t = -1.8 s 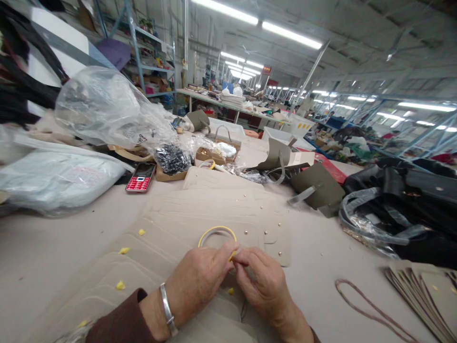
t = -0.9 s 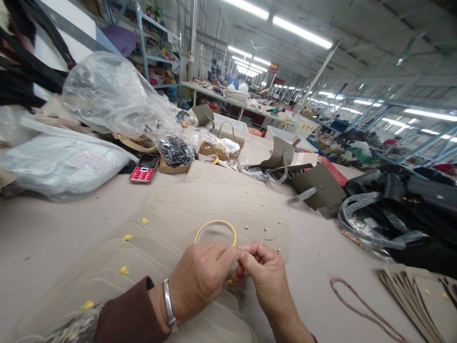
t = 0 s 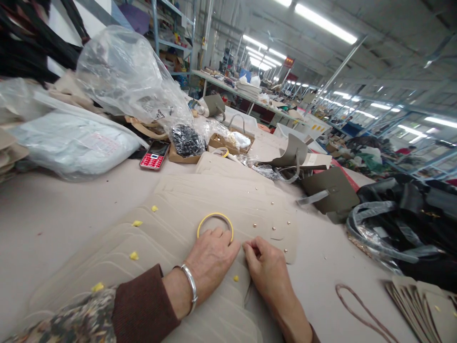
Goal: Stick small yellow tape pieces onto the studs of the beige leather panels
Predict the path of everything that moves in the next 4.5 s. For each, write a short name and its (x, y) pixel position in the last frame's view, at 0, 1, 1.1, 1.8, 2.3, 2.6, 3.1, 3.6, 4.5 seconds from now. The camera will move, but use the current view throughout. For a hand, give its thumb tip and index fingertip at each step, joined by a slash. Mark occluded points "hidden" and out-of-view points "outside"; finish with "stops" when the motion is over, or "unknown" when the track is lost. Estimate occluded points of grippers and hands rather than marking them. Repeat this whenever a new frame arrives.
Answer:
yellow tape roll: (215, 231) (225, 232) (227, 237) (229, 237) (224, 229) (224, 233) (225, 236) (225, 236) (232, 237)
small yellow tape piece: hidden hidden hidden hidden (265, 248) (260, 248) (256, 257) (252, 266) (250, 273)
left hand: (229, 248)/(230, 255) (238, 250)/(249, 248) (242, 255)/(257, 241) (245, 254)/(246, 259) (239, 249)/(240, 254) (235, 253)/(238, 258) (232, 257)/(237, 263) (232, 257)/(237, 264) (245, 255)/(261, 236)
right hand: (247, 244)/(245, 252) (247, 262)/(244, 273) (249, 259)/(244, 264) (256, 257)/(247, 262) (262, 245)/(260, 251) (260, 246)/(259, 251) (254, 266)/(252, 277) (257, 271)/(253, 276) (263, 261)/(255, 259)

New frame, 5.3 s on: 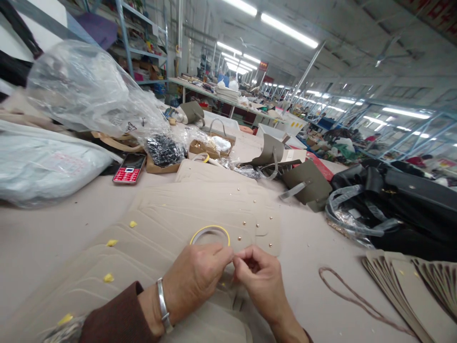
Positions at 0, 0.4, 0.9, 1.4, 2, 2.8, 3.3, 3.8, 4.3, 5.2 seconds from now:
left hand: (221, 260)/(225, 271) (220, 258)/(222, 266) (216, 261)/(222, 264) (217, 260)/(222, 265) (223, 255)/(232, 253) (225, 256)/(226, 266) (223, 258)/(225, 267) (220, 257)/(225, 261) (221, 259)/(224, 267) (227, 257)/(233, 253)
right hand: (235, 258)/(233, 266) (241, 238)/(242, 244) (239, 237)/(239, 241) (240, 240)/(237, 244) (240, 262)/(235, 262) (240, 258)/(233, 263) (249, 236)/(248, 240) (243, 236)/(243, 239) (244, 236)/(241, 243) (239, 256)/(232, 261)

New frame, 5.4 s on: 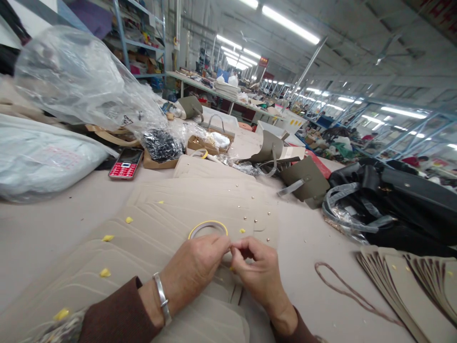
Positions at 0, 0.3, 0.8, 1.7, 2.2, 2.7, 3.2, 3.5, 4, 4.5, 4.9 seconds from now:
yellow tape roll: (208, 237) (209, 237) (207, 235) (212, 241) (211, 241) (217, 233) (218, 243) (215, 243) (215, 228) (216, 233) (216, 234)
left hand: (224, 250)/(225, 258) (225, 254)/(225, 266) (221, 251)/(227, 250) (220, 262)/(226, 266) (221, 262)/(226, 267) (222, 255)/(234, 254) (229, 263)/(243, 242) (227, 259)/(230, 267) (225, 243)/(229, 250) (225, 252)/(229, 259) (226, 252)/(228, 258)
right hand: (236, 249)/(231, 254) (233, 244)/(234, 251) (245, 242)/(244, 245) (244, 263)/(242, 272) (245, 265)/(241, 273) (244, 267)/(251, 299) (244, 260)/(237, 261) (245, 265)/(238, 271) (252, 237)/(249, 240) (251, 244)/(251, 251) (246, 254)/(245, 262)

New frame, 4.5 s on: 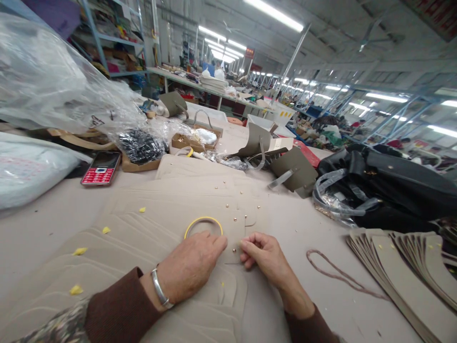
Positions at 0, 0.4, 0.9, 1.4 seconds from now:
right hand: (240, 241)/(241, 247) (236, 251)/(235, 259) (238, 251)/(237, 260) (235, 257)/(236, 269)

